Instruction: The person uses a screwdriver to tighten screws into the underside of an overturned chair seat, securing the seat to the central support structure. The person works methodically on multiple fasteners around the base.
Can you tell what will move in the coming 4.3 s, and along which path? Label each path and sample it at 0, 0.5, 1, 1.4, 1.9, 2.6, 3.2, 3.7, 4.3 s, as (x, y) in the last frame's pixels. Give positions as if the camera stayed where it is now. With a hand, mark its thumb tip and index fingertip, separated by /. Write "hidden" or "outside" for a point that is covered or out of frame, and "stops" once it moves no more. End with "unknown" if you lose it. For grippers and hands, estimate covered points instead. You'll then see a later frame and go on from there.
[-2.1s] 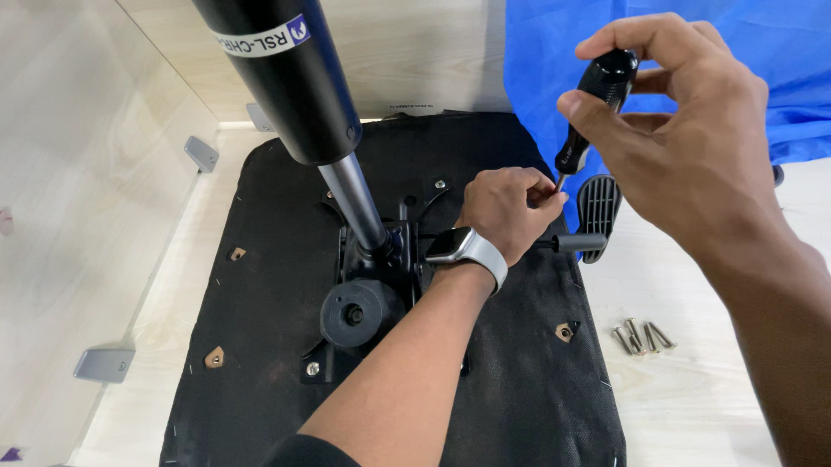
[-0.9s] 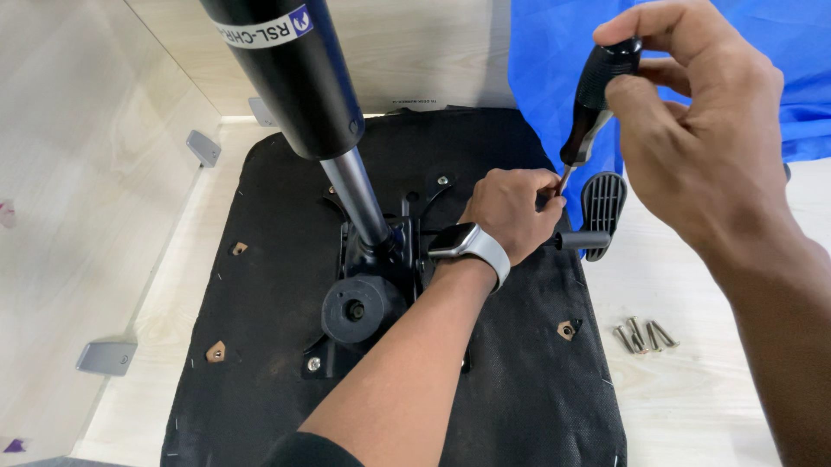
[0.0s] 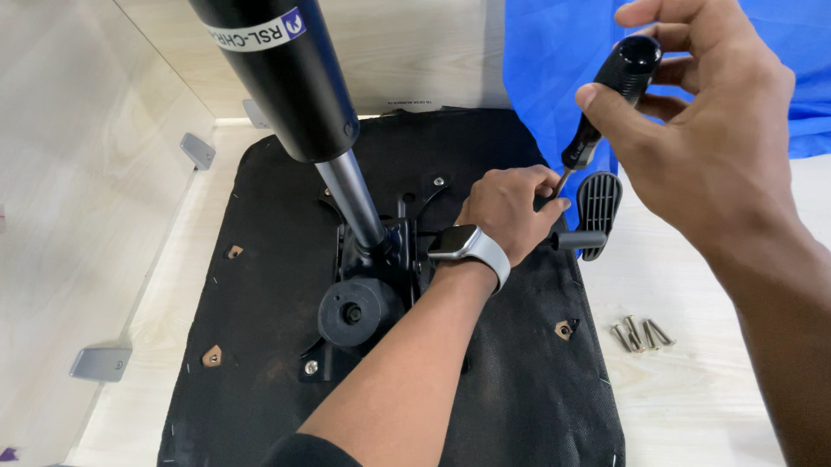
black-handled screwdriver: (602, 113) (584, 114) (580, 112) (581, 116) (583, 119) (587, 126) (576, 121) stops
left hand: (569, 201)/(559, 187) (563, 198)/(556, 192) (557, 203)/(556, 193) (563, 203)/(553, 198) (567, 204)/(546, 202) (544, 217)/(552, 210) (545, 217)/(550, 213) (552, 219)/(542, 211) (559, 222)/(541, 214)
right hand: (591, 92)/(627, 38) (577, 99)/(590, 56) (614, 73)/(608, 31) (572, 103)/(616, 51) (562, 113)/(583, 70) (571, 104)/(591, 68) (580, 100)/(579, 44) (591, 102)/(586, 46) (587, 106)/(596, 39)

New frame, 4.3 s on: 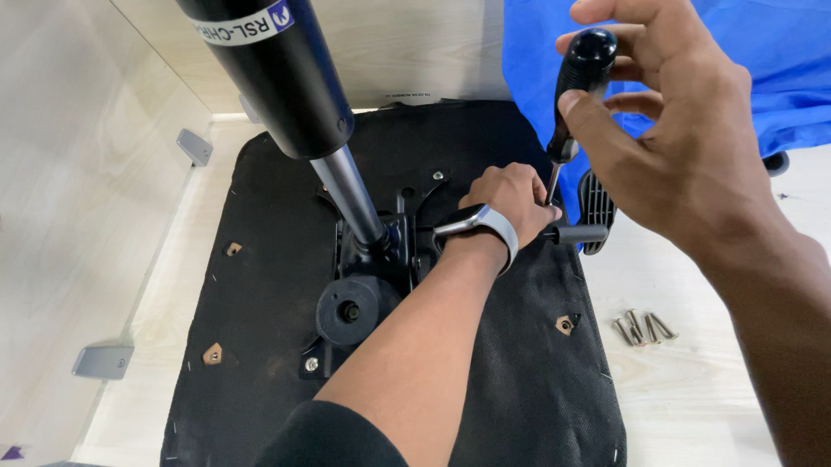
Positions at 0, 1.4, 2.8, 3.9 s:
left hand: (557, 214)/(539, 206) (554, 215)/(542, 205) (563, 191)/(558, 191) (562, 185)/(557, 181)
right hand: (584, 95)/(592, 25) (570, 85)/(590, 37) (583, 79)/(587, 33) (545, 103)/(578, 28)

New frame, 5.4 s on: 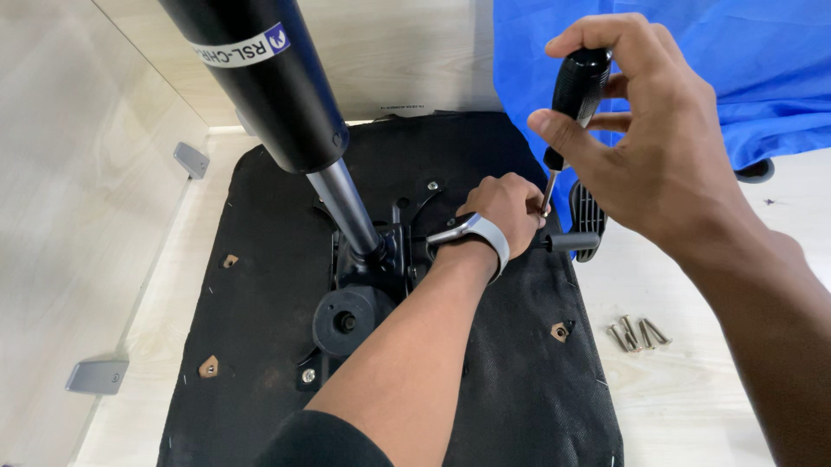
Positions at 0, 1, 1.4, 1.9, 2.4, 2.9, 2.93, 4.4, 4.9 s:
black-handled screwdriver: (567, 117) (562, 109) (567, 113) (556, 109) (549, 123) (550, 123) (550, 123) (563, 111) (571, 109)
left hand: (543, 218)/(543, 214) (549, 218)/(543, 208) (556, 215)/(548, 213) (554, 203)/(552, 199) (555, 204)/(542, 197) (550, 180)/(551, 177) (551, 178)/(552, 175) (544, 215)/(542, 196) (534, 211)/(541, 207)
right hand: (541, 117)/(561, 47) (567, 102)/(576, 18) (548, 111)/(565, 40) (567, 105)/(566, 33) (539, 120)/(544, 61) (564, 99)/(542, 49) (564, 99)/(543, 50) (565, 104)/(599, 13) (575, 88)/(579, 33)

